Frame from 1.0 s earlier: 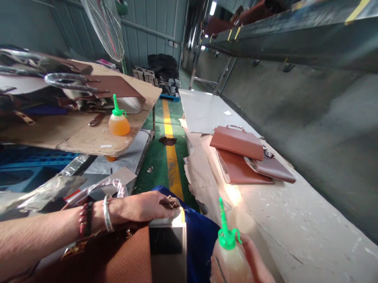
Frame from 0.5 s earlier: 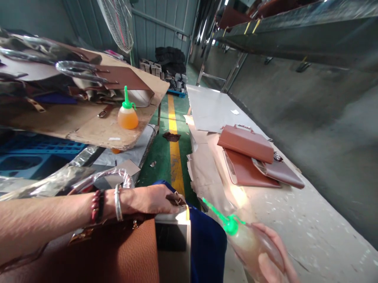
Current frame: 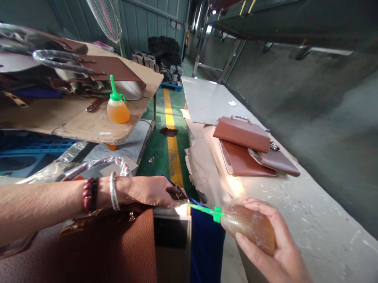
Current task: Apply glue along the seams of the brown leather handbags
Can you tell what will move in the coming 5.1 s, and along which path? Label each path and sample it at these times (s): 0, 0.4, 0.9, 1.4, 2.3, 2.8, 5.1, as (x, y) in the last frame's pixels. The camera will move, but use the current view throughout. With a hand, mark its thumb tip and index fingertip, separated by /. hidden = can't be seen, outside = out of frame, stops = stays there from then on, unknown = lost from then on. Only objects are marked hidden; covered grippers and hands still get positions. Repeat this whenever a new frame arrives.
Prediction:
green-nozzled bottle of brownish glue: (245, 225) (251, 226) (254, 230) (256, 232) (258, 251) (257, 243) outside
brown leather handbag with plastic-wrapped handles: (112, 240) (112, 244) (111, 244) (107, 248) (96, 257) (93, 260) (79, 270)
left hand: (181, 211)/(169, 212) (184, 214)/(172, 216) (184, 215)/(174, 220) (179, 215)/(169, 218) (177, 215)/(175, 224) (184, 209)/(171, 217) (180, 199)/(171, 200)
right hand: (243, 228)/(247, 210) (248, 226)/(250, 210) (248, 222)/(250, 208) (247, 227)/(249, 214) (244, 244)/(245, 228) (249, 241)/(250, 226) outside/(242, 282)

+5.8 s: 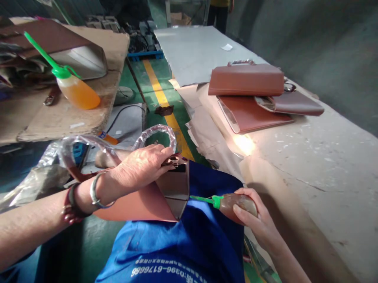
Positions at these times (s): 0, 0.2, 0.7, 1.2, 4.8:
green-nozzled bottle of brownish glue: (235, 206) (227, 199) (219, 191) (217, 188) (230, 198)
right hand: (233, 203)/(235, 195) (225, 199)/(229, 192) (215, 192)/(220, 183) (213, 191)/(217, 181) (251, 194)/(236, 185)

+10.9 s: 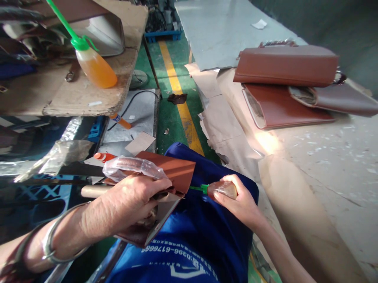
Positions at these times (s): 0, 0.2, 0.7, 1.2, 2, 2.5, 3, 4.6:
green-nozzled bottle of brownish glue: (221, 190) (220, 194) (221, 196) (220, 196) (221, 216) (218, 215) (218, 222) (221, 193)
left hand: (157, 193)/(167, 191) (158, 195)/(168, 192) (159, 197)/(172, 192) (164, 194)/(173, 192) (168, 195)/(172, 192) (161, 198)/(174, 192) (164, 192)/(172, 188) (160, 194)/(172, 193)
right hand: (216, 193)/(221, 186) (215, 195)/(220, 188) (216, 199)/(221, 190) (214, 198)/(219, 189) (214, 218)/(217, 205) (211, 222)/(215, 206) (209, 229)/(213, 213) (216, 196)/(221, 187)

